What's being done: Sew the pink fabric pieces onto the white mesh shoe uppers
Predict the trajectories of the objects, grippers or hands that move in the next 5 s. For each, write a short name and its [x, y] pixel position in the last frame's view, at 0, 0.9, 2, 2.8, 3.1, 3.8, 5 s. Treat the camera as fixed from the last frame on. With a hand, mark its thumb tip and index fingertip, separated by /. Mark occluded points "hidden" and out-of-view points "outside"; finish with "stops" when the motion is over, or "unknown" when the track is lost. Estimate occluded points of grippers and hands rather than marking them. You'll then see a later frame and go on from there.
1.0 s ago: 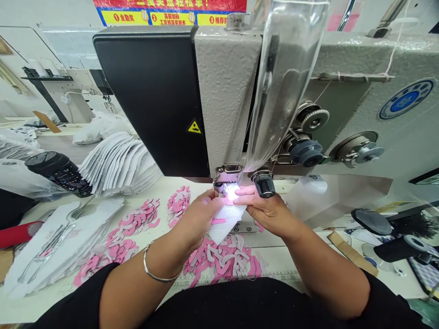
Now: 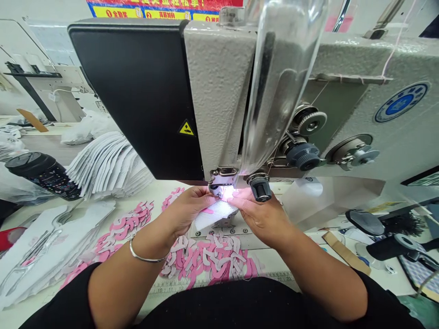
white mesh shoe upper with pink trim: [217, 210] [226, 205] [225, 200] [228, 232] [220, 232] [225, 234] [221, 231]
left hand: [221, 198]/[218, 197] [222, 199]/[224, 203] [209, 183]/[207, 181] [188, 218]/[189, 216] [205, 257]/[209, 246] [166, 240]/[166, 237] unknown
right hand: [241, 205]/[227, 203] [235, 222]/[224, 201] [234, 217]/[225, 204] [259, 214]/[257, 222] [242, 212]/[232, 201] [241, 211]/[230, 206] [238, 211]/[229, 207]

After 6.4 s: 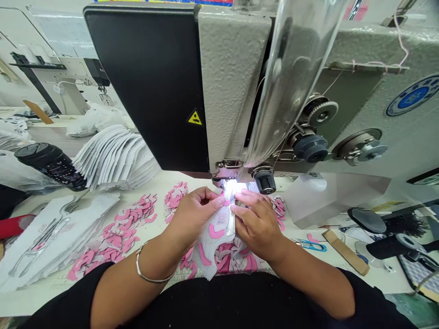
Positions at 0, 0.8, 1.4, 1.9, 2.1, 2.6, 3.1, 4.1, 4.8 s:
white mesh shoe upper with pink trim: [218, 228] [217, 230] [212, 231] [214, 227] [213, 227] [214, 228] [214, 222] [217, 218] [213, 212]
small curved pink fabric piece: [226, 201] [226, 201] [227, 198] [228, 195] [228, 196] [228, 196] [229, 193] [226, 191] hidden
left hand: [226, 197]/[219, 201] [224, 198]/[217, 202] [229, 196]/[222, 197] [229, 193]/[227, 194] [229, 193]/[225, 195] [227, 195]/[225, 194] [225, 194]/[223, 193] [226, 196]/[225, 195] [215, 188]/[209, 187]
right hand: [236, 212]/[231, 209] [238, 211]/[228, 205] [239, 209]/[230, 203] [241, 204]/[230, 199] [240, 205]/[230, 200] [238, 207]/[229, 200] [237, 204]/[229, 196] [237, 202]/[228, 196] [232, 207]/[227, 193]

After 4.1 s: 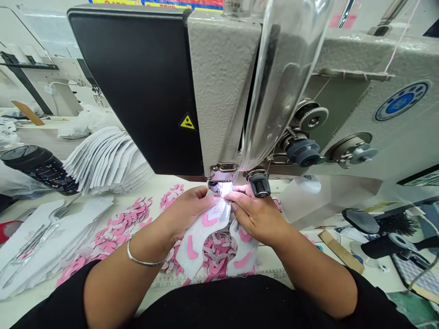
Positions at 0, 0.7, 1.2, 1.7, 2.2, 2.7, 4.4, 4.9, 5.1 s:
white mesh shoe upper with pink trim: [213, 221] [209, 215] [220, 216] [217, 217] [214, 215] [215, 214] [217, 225] [223, 225] [223, 229]
small curved pink fabric piece: hidden hidden hidden hidden hidden hidden hidden [240, 211] [225, 206]
left hand: [222, 199]/[221, 198] [211, 191]/[205, 190] [210, 206]/[216, 198] [205, 201]/[214, 198] [204, 197]/[213, 193] [203, 203]/[211, 196] [216, 203]/[211, 204] [219, 206]/[217, 206] [221, 209]/[217, 210]
right hand: [233, 205]/[224, 199] [228, 210]/[223, 196] [230, 205]/[225, 195] [226, 211]/[222, 196] stops

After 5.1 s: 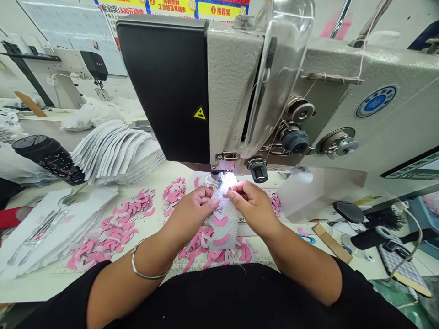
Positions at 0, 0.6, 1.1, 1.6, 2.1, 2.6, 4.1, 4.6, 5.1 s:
white mesh shoe upper with pink trim: [224, 216] [222, 217] [207, 211] [210, 200] [214, 200] [215, 197] [219, 194] [226, 191] [227, 192]
small curved pink fabric piece: [226, 195] [222, 194] [221, 192] [221, 188] [221, 188] [222, 187] [223, 185] hidden hidden
left hand: [222, 198]/[218, 199] [223, 194]/[221, 200] [222, 192]/[217, 193] [219, 186]/[217, 186] [223, 189]/[223, 187] [225, 186]/[223, 186] [217, 194]/[214, 185] [219, 197]/[225, 188] [219, 198]/[226, 188]
right hand: [227, 193]/[229, 195] [227, 191]/[229, 194] [232, 201]/[223, 195] [230, 200]/[223, 192] [230, 205]/[223, 191] [235, 196]/[223, 187] [236, 194]/[226, 188] [239, 193]/[231, 185] unknown

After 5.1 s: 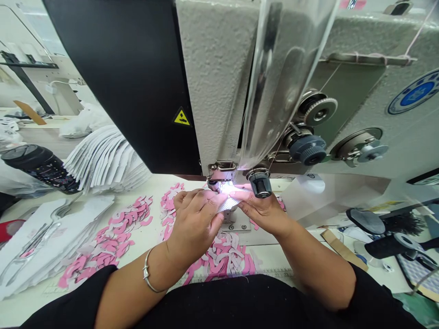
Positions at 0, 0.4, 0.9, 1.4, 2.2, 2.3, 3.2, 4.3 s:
left hand: [218, 208]/[225, 198] [223, 205]/[222, 204] [223, 200]/[222, 200] [223, 202]/[221, 206] [221, 206]/[226, 202] [221, 206]/[227, 201] [212, 204]/[220, 197] [209, 194]/[215, 193]

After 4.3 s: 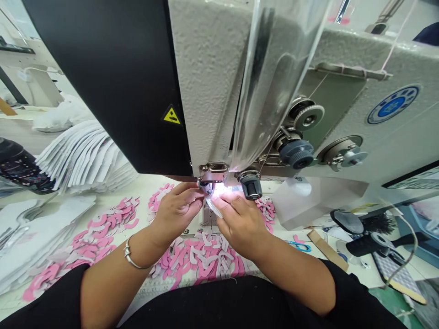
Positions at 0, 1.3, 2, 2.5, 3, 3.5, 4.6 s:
white mesh shoe upper: hidden hidden [107, 236] [223, 262] [244, 216] [237, 208] [234, 207]
small curved pink fabric piece: hidden hidden hidden hidden hidden [163, 220] [210, 250]

